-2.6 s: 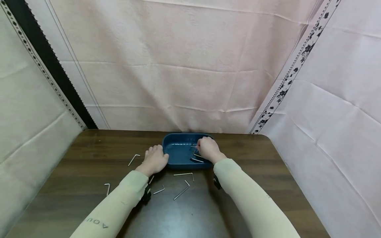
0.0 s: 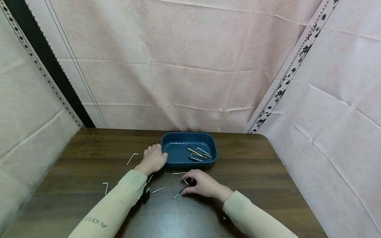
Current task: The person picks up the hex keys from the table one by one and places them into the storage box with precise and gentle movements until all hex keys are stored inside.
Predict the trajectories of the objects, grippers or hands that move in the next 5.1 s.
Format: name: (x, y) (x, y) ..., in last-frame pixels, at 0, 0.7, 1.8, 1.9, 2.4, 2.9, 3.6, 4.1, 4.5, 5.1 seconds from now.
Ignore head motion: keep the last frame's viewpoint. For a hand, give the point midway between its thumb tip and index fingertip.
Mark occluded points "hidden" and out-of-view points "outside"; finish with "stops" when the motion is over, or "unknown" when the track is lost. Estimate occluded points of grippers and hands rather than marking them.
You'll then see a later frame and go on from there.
long silver hex key: (180, 192) (178, 194) (182, 189) (182, 188) (183, 180) (189, 161) (187, 150) (186, 151) (184, 160) (184, 160)
right hand: (181, 186) (179, 189) (186, 190) (186, 189) (187, 182) (192, 164) (191, 154) (189, 153) (188, 153) (191, 154)

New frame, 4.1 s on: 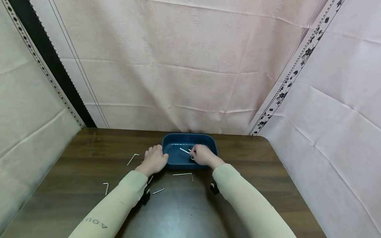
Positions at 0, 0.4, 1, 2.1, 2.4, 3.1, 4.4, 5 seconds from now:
long silver hex key: (187, 152) (185, 161) stops
long pale gold hex key: (183, 174) (183, 174) (183, 174) (183, 174) (183, 174) (180, 176) (182, 188) (184, 187)
right hand: (190, 154) (188, 155) (192, 155) (193, 179) (193, 179) (185, 181) (187, 189) (188, 186)

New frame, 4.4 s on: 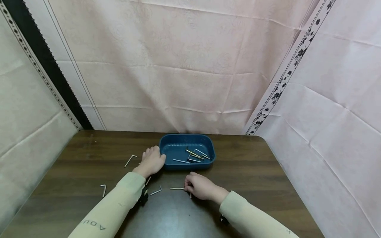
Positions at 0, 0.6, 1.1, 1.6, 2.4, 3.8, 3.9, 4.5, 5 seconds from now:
long pale gold hex key: (180, 188) (181, 187) (186, 172) (186, 155) (181, 152) (181, 158) stops
left hand: (161, 153) (161, 153) (161, 153) (161, 153) (161, 153) (161, 153) (161, 153) (154, 167) (157, 180)
right hand: (184, 189) (186, 186) (190, 174) (191, 159) (185, 155) (206, 142) (209, 142) (211, 146) (210, 153)

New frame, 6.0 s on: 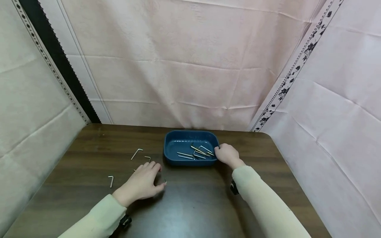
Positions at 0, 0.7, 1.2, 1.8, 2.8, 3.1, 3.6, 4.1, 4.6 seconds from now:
left hand: (162, 178) (161, 182) (158, 185) stops

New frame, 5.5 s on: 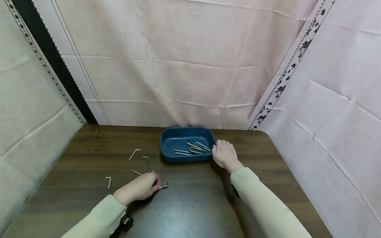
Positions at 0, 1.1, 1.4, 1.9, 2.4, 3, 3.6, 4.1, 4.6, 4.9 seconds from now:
short silver hex key: (163, 187) (167, 150) (168, 148) (169, 148) (169, 150) stops
gold hex key: (136, 173) (136, 173) (136, 173) (136, 173) (136, 173) (136, 173) (136, 173) (136, 173) (158, 175) (155, 175)
left hand: (157, 188) (163, 152) (165, 150) (166, 150) (166, 150) (165, 151) (151, 168) (144, 174) stops

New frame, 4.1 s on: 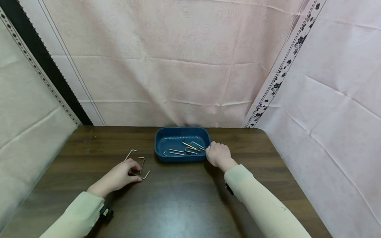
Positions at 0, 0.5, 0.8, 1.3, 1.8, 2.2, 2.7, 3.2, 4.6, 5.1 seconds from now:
gold hex key: (143, 178) (143, 178) (143, 178) (145, 176) (145, 164) (145, 154) (165, 144) (170, 145) (164, 155) (164, 155)
left hand: (139, 175) (138, 175) (137, 176) (138, 176) (140, 165) (141, 155) (161, 145) (168, 146) (166, 149) (155, 150)

